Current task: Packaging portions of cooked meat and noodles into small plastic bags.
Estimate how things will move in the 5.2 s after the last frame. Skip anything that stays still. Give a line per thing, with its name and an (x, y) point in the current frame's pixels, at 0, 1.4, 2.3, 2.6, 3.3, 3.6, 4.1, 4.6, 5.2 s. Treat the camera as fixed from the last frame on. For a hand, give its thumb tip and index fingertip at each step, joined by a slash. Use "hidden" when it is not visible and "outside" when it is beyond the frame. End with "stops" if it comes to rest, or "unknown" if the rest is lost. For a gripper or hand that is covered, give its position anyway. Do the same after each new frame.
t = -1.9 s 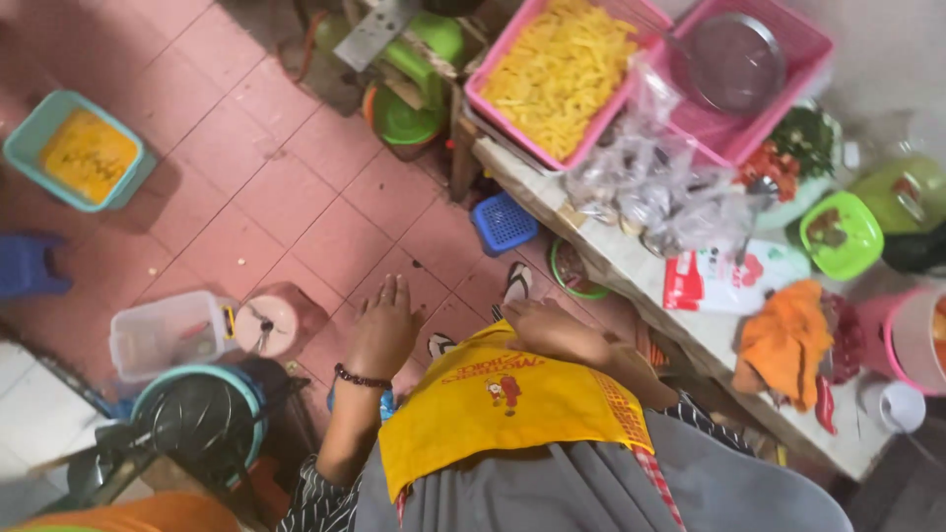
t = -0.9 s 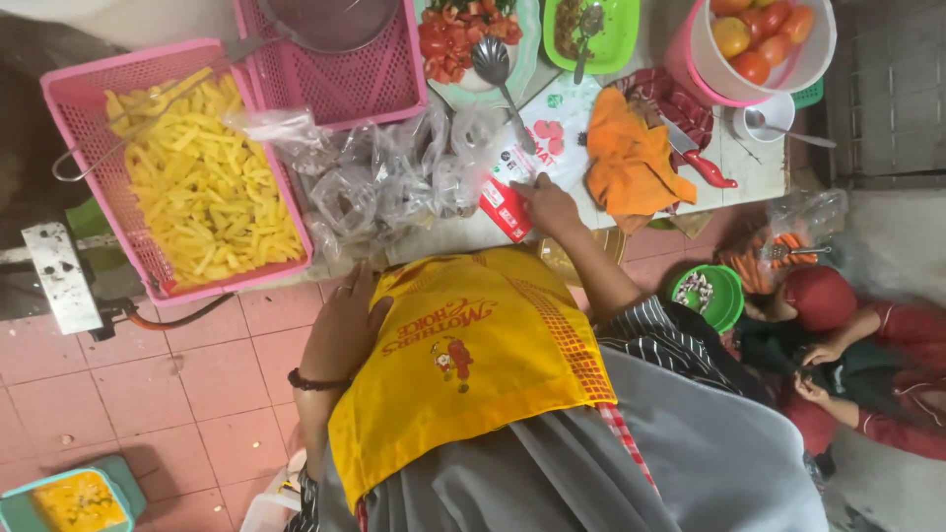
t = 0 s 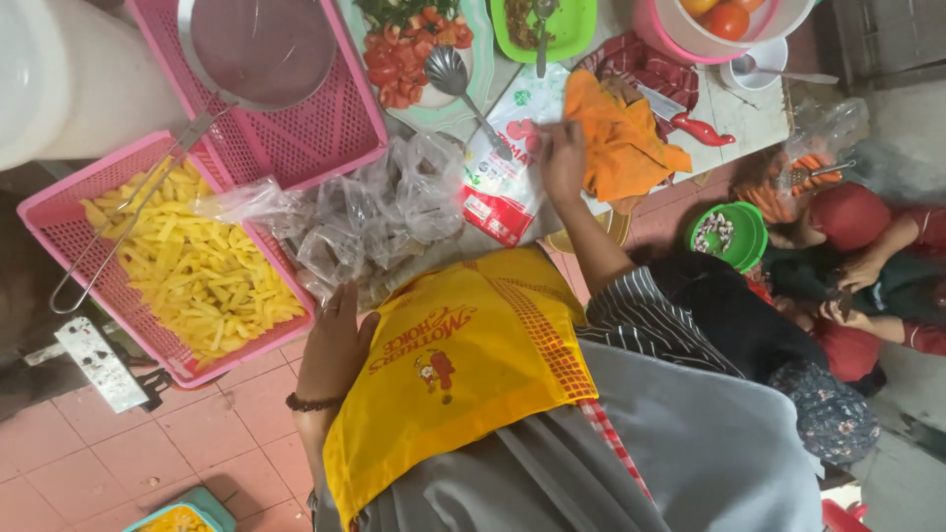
small clear plastic bag: hidden (559, 91) (486, 154) (454, 189) (479, 184) (466, 179) (398, 197) (405, 206) (402, 245)
left hand: (374, 318)/(350, 282) (395, 296)/(378, 254) (489, 270)/(456, 195) (467, 231)/(410, 171) (417, 205)/(408, 179) (397, 206)/(401, 207) (400, 219)/(402, 220) (398, 230)/(378, 251) (371, 259)/(391, 262)
right hand: (549, 141)/(545, 128) (597, 102)/(601, 103) (481, 149)/(509, 180) (490, 177)/(529, 193) (556, 112)/(559, 91) (553, 108)/(556, 99) (409, 267)/(415, 224) (425, 196)/(433, 193) (430, 174)/(409, 190)

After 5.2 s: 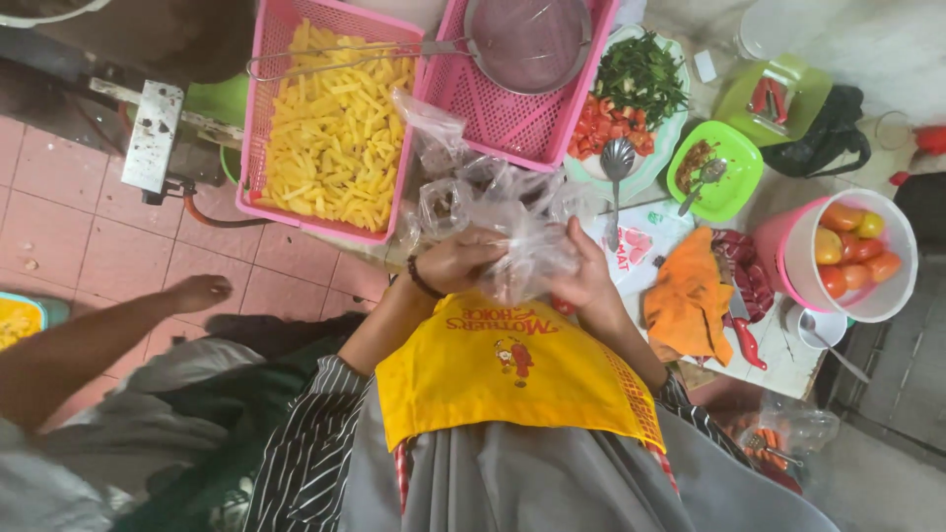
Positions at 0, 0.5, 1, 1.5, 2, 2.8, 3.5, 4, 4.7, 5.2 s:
small clear plastic bag: (525, 254) (512, 219) (497, 250) (448, 231) (329, 238) (158, 234) (130, 233) (162, 231) (204, 229) (236, 208)
large slotted metal serving spoon: (616, 180) (616, 180) (616, 180) (625, 190) (618, 179) (349, 161) (342, 200) (338, 197) (321, 187) (253, 192)
left hand: (502, 248)/(516, 260) (491, 230)/(487, 211) (480, 237)/(492, 231) (411, 226)/(423, 210) (274, 257)/(280, 228) (111, 263)/(95, 236) (79, 252)/(72, 228) (125, 247)/(126, 213) (172, 240)/(173, 207) (209, 222)/(201, 183)
right hand: (579, 220)/(552, 220) (512, 235)/(514, 227) (495, 268)/(509, 243) (616, 213)/(623, 207) (622, 219)/(625, 212) (365, 179)/(364, 177) (357, 217)/(353, 205) (363, 221)/(366, 212) (351, 218)/(349, 209) (316, 248)/(290, 230)

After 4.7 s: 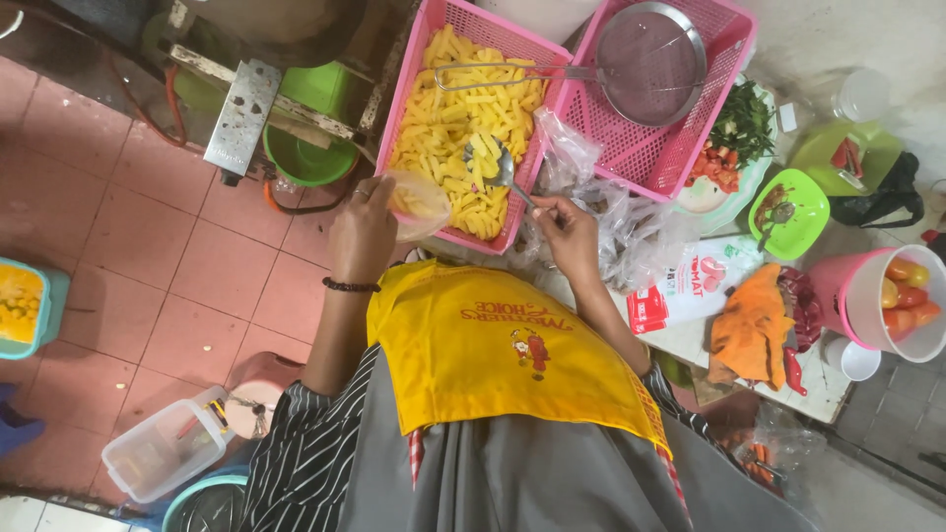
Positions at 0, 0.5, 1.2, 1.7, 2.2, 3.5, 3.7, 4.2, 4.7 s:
small clear plastic bag: (412, 204) (445, 188) (527, 173) (620, 182) (681, 201) (709, 213) (695, 207) (699, 212) (684, 210)
large slotted metal serving spoon: (507, 177) (494, 177) (559, 231) (817, 230) (795, 207) (821, 212) (832, 214) (816, 213) (897, 214)
left hand: (381, 211)/(389, 179) (414, 198)/(420, 160) (480, 185)/(508, 147) (584, 201)/(608, 158) (647, 213)/(678, 172) (675, 219)/(707, 182) (664, 218)/(692, 180) (667, 217)/(698, 180) (664, 216)/(682, 175)
right hand: (536, 212)/(533, 203) (540, 241)/(531, 221) (555, 274)/(550, 244) (755, 270)/(765, 252) (749, 239)/(754, 224) (752, 252)/(756, 236) (758, 260)/(763, 240) (747, 260)/(754, 242) (798, 274)/(797, 253)

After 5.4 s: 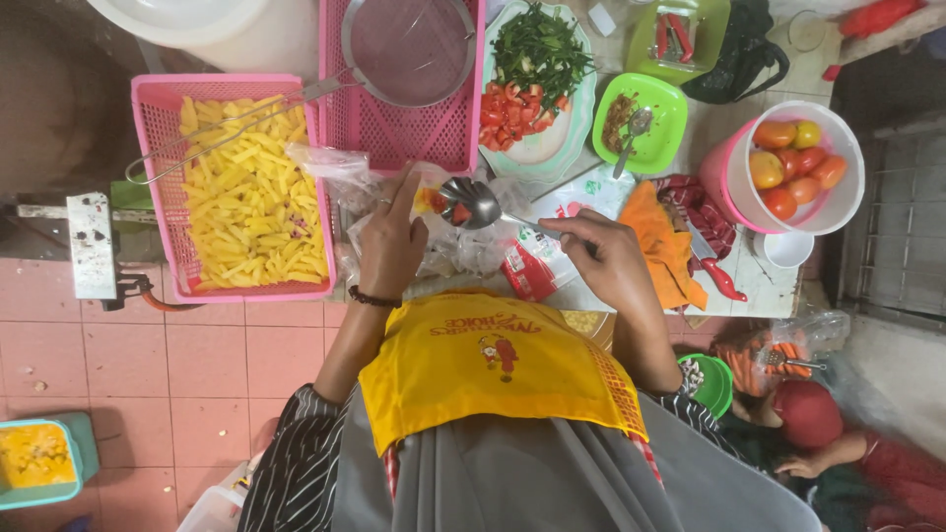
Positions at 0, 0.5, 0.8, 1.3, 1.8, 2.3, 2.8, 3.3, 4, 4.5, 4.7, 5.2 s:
small clear plastic bag: (429, 204) (433, 204) (433, 203) (439, 202) (440, 195) (442, 192) (446, 190) (454, 196) (460, 184) (457, 187) (450, 186) (378, 209)
large slotted metal serving spoon: (491, 211) (499, 214) (499, 209) (533, 165) (540, 161) (545, 145) stops
small metal spoon: (633, 137) (633, 137) (633, 137) (633, 137) (633, 137) (651, 123) (646, 136) (650, 138) (512, 179) (662, 132) (650, 140) (631, 106)
left hand: (415, 222)/(415, 171) (418, 225)/(420, 174) (421, 226)/(423, 174) (418, 225)/(421, 175) (412, 219)/(417, 170) (408, 221)/(412, 171) (415, 216)/(418, 167) (426, 218)/(430, 169) (432, 215)/(436, 163) (427, 216)/(437, 166) (416, 216)/(425, 166) (357, 240)/(344, 194)
right hand: (568, 241)/(547, 222) (574, 247)/(553, 226) (573, 243)/(554, 225) (598, 214)/(586, 190) (568, 200)/(565, 185) (643, 146)/(655, 146) (675, 138)/(668, 138) (678, 158)/(671, 154) (564, 216)/(549, 213) (680, 167)/(679, 160) (651, 168)/(661, 156) (595, 150)/(611, 124)

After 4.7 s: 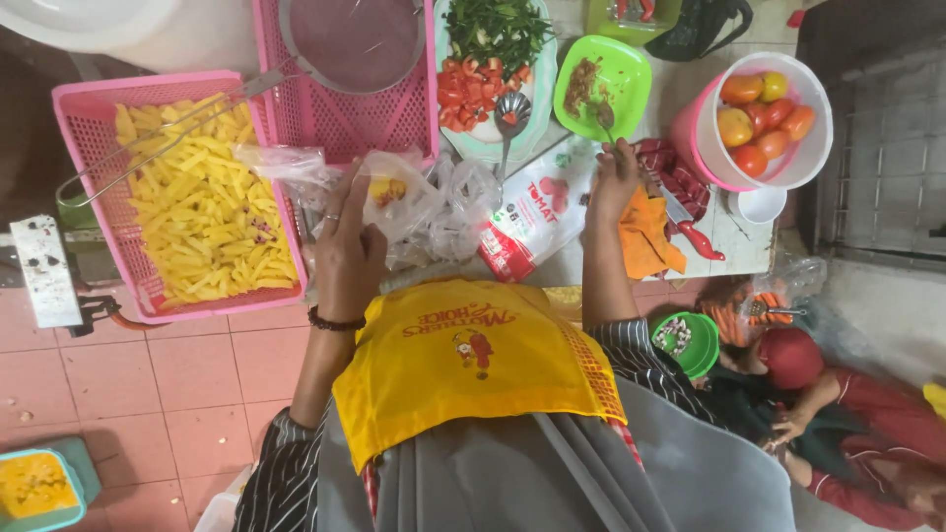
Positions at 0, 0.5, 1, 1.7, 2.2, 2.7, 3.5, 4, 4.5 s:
small clear plastic bag: (395, 194) (321, 222) (87, 359) outside outside outside outside outside outside
small metal spoon: (608, 126) (582, 94) (445, 193) stops
left hand: (363, 226)/(364, 175) (302, 256)/(280, 210) (83, 395)/(17, 366) outside outside outside outside outside outside
right hand: (612, 153)/(622, 139) (552, 140)/(566, 112) (272, 131)/(260, 117) outside outside outside outside outside outside

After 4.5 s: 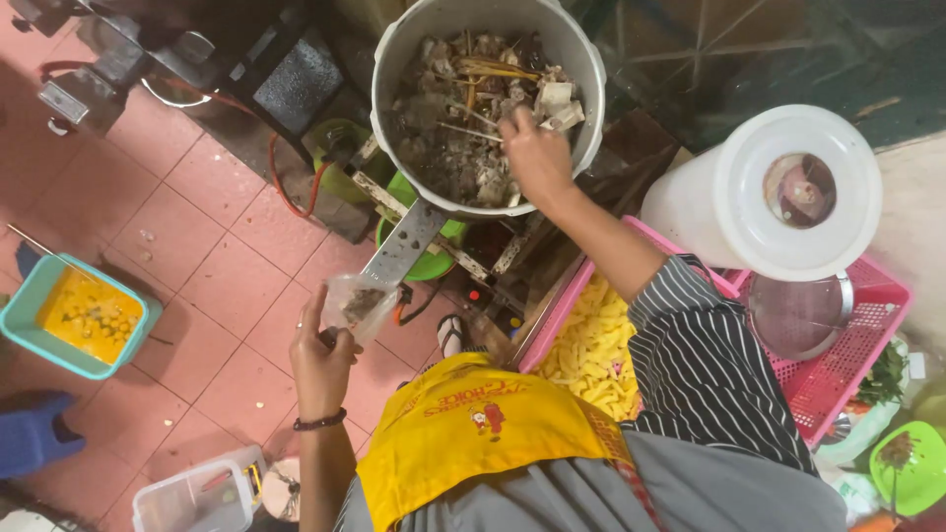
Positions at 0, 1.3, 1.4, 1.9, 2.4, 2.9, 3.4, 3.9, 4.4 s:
metal tongs: (476, 123) (537, 132) (538, 133) (523, 127) (554, 152) (559, 166) (555, 166) (547, 170) (530, 166)
left hand: (343, 332)/(324, 285) (349, 333)/(332, 285) (350, 334)/(332, 285) (355, 333)/(337, 284) (362, 334)/(345, 284) (360, 337)/(344, 287) stops
right hand: (514, 139)/(510, 126) (574, 152)/(567, 144) (578, 162)/(573, 158) (580, 144)/(568, 130) (582, 159)/(586, 162) (597, 168)/(619, 154) (595, 166)/(600, 154) (596, 176)/(592, 155) (579, 166)/(581, 156)

